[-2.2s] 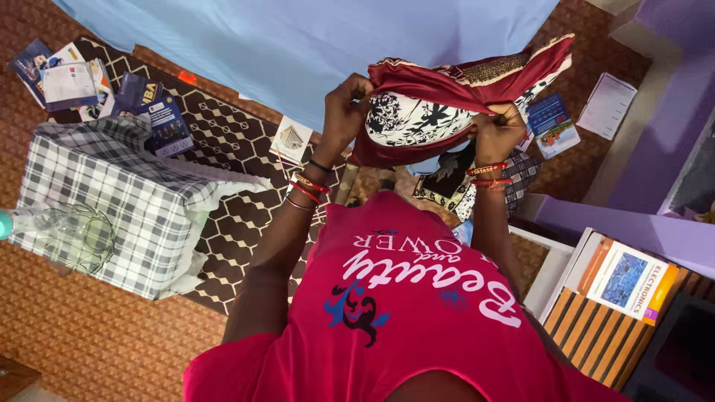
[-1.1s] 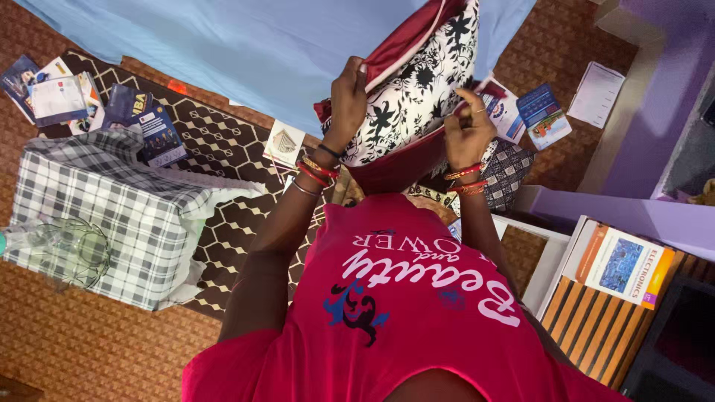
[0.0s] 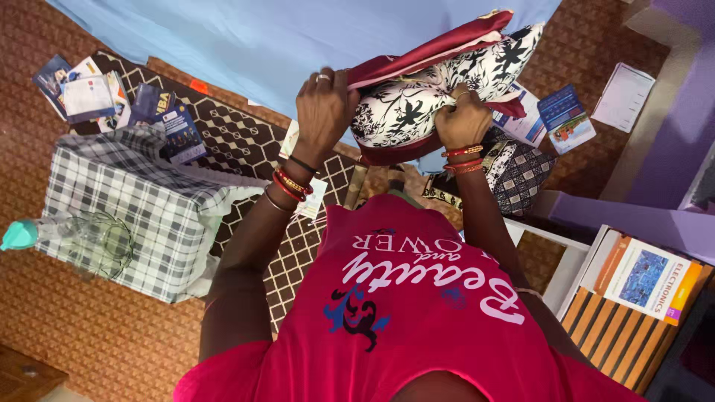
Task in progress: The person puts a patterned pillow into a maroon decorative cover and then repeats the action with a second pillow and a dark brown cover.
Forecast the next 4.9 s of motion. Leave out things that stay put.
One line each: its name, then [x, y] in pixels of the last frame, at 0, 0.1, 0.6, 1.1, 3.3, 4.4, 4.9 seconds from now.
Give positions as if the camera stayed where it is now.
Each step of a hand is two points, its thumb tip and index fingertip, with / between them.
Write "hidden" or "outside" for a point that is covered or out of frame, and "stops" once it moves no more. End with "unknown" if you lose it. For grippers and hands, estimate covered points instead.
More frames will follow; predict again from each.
maroon cushion cover with gold flower: [422, 73] [425, 73] [410, 99] [399, 111] [431, 129] [421, 106] outside
black-and-white floral pillow: [430, 98] [430, 98] [459, 79] [462, 85] [393, 43] hidden hidden
left hand: [351, 89]/[346, 77] [353, 92]/[347, 80] [400, 147]/[398, 135] [419, 108]/[422, 91] unknown
right hand: [453, 106]/[455, 94] [454, 105]/[457, 93] [441, 114]/[444, 96] [418, 119]/[424, 105] [464, 71]/[475, 84] [482, 130]/[477, 122] [491, 26]/[506, 9]

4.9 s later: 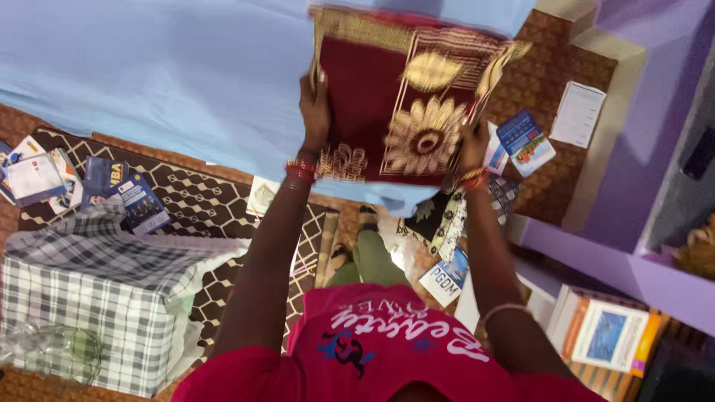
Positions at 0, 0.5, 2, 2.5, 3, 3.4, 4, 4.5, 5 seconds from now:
maroon cushion cover with gold flower: [400, 98] [395, 22] [393, 42] [386, 54] [393, 118] stops
black-and-white floral pillow: [452, 223] [452, 223] [452, 223] [452, 223] [452, 223] [452, 223] [452, 223] [462, 210] [482, 212]
left hand: [321, 77]/[318, 70] [370, 38]/[361, 12] outside [346, 92]/[331, 73] [352, 210]/[363, 202] [354, 261]/[365, 251] [423, 282]/[434, 271] [431, 254]/[438, 237] [428, 258]/[433, 238]
right hand: [464, 123]/[476, 106] [418, 50]/[451, 17] [481, 31]/[504, 9] [405, 110]/[419, 83] [362, 208]/[369, 188] [361, 269]/[375, 246] [422, 280]/[434, 267] [433, 229]/[439, 221] [455, 227]/[455, 225]

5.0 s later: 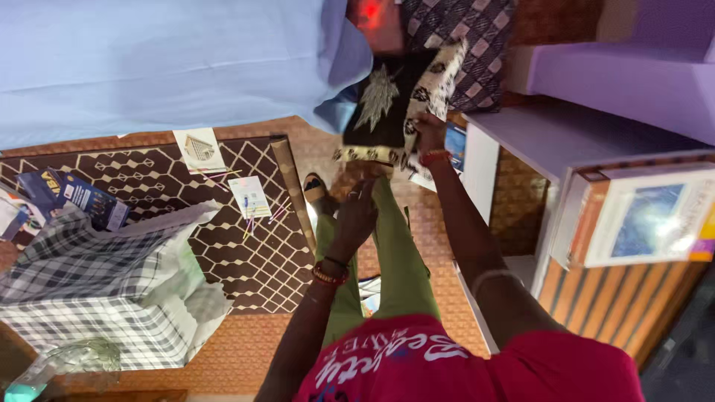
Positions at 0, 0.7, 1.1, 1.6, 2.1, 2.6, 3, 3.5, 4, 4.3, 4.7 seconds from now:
dark brown cushion cover: [397, 106] [311, 252] [263, 300] [280, 266] [259, 213] [164, 177] [150, 203] [149, 265] [114, 203] [158, 247] [224, 235]
black-and-white floral pillow: [449, 78] [365, 312] [339, 349] [409, 295] [420, 226] [385, 192] [521, 163] [216, 276] [254, 243] [295, 253] [313, 207]
left hand: [375, 211]/[372, 179] [330, 241]/[322, 236] [278, 298]/[286, 291] [164, 373]/[96, 382] [119, 305]/[140, 275] [22, 272]/[41, 255] [53, 236]/[46, 222] [124, 294]/[146, 243] [168, 238]/[163, 209] [274, 271]/[238, 245] [326, 265]/[323, 249]
right hand: [416, 120]/[415, 116] [394, 334]/[408, 310] [384, 343]/[361, 351] [447, 226]/[466, 207] [427, 266]/[462, 210] [509, 247]/[559, 204] [571, 231]/[622, 204] [294, 327]/[279, 341] [320, 308]/[313, 274] [354, 280]/[341, 219] [334, 257]/[335, 215]

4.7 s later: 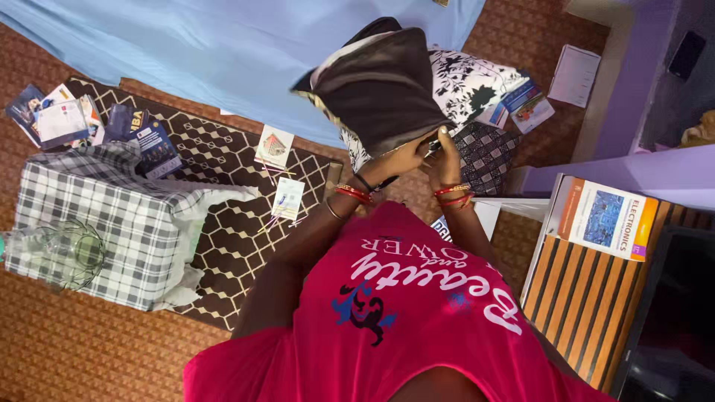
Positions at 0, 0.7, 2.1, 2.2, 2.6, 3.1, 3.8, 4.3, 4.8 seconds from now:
dark brown cushion cover: [374, 89] [325, 150] [325, 52] hidden hidden hidden [356, 66] [344, 63] [310, 89]
black-and-white floral pillow: [452, 92] [385, 128] [410, 144] [407, 153] [379, 157] [353, 154] [387, 157] [399, 148] [465, 113]
left hand: [426, 147]/[442, 123] [374, 157]/[376, 147] [240, 16]/[246, 16] unknown
right hand: [445, 133]/[434, 131] [378, 162]/[374, 163] [423, 131]/[446, 87] [440, 134]/[466, 66] [399, 133]/[420, 42] [368, 137]/[368, 101] [375, 154]/[363, 128] [440, 131]/[453, 114] [542, 126]/[570, 111]

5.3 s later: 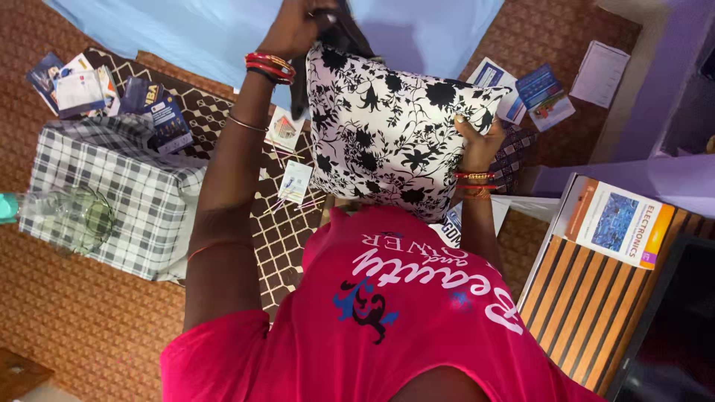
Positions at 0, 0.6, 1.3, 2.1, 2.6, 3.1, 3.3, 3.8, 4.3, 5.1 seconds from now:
dark brown cushion cover: [335, 39] [318, 65] [314, 36] [349, 37] [360, 38] [373, 58] [369, 64] [374, 66] [376, 63] [397, 59]
black-and-white floral pillow: [391, 128] [410, 121] [382, 132] [404, 124] [424, 141] [420, 164] [424, 171] [425, 158] [419, 163] [422, 156]
left hand: [332, 24]/[337, 15] [324, 31]/[319, 22] [373, 52]/[373, 58] [380, 139]/[409, 79] [385, 136]/[399, 112] [380, 154]/[404, 124] [383, 151]/[402, 116] [394, 141]/[413, 104] [412, 140]/[431, 112] [431, 145]/[443, 123]
right hand: [459, 120]/[473, 105] [470, 117]/[488, 103] [408, 124]/[434, 101] [400, 137]/[426, 124] [455, 113]/[457, 100] [422, 94]/[423, 98] [426, 111]/[430, 115] [426, 137]/[436, 109] [458, 127]/[459, 106] [480, 117]/[486, 118]

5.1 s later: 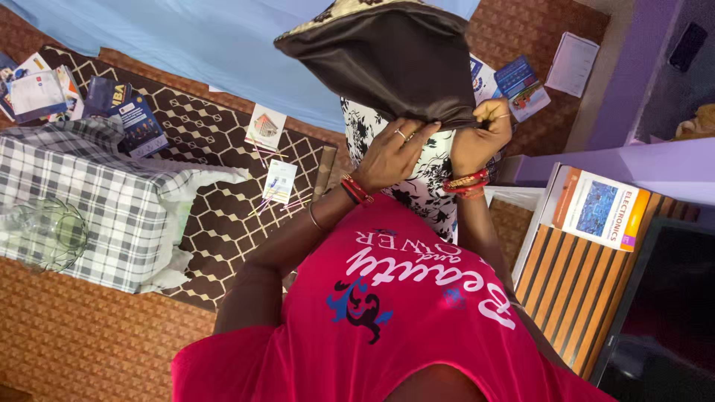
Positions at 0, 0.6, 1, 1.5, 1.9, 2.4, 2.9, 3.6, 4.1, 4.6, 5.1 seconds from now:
dark brown cushion cover: [385, 58] [433, 37] [458, 27] [403, 50] [395, 50] [405, 61] [386, 55] [400, 58] [358, 61] [348, 51] [354, 71]
black-and-white floral pillow: [411, 156] [436, 138] [438, 130] [413, 148] [405, 148] [404, 158] [414, 164] [433, 150] [417, 147] [414, 122] [405, 137]
left hand: [420, 145]/[432, 124] [377, 95]/[376, 68] [369, 45]/[352, 16] [339, 91]/[339, 74] [331, 97]/[333, 80] [331, 104]/[336, 92] [410, 121]/[413, 83] [403, 115]/[405, 105] [413, 126]/[409, 107] [406, 86]/[395, 64] [413, 94]/[412, 93]
right hand: [468, 117]/[473, 118] [516, 102]/[531, 91] [551, 84]/[561, 68] [504, 103]/[511, 89] [481, 95]/[487, 95] [485, 135]/[489, 133] [449, 119]/[450, 119] [425, 165]/[478, 113] [424, 160]/[447, 123] [426, 152]/[436, 108] [425, 149]/[422, 114]

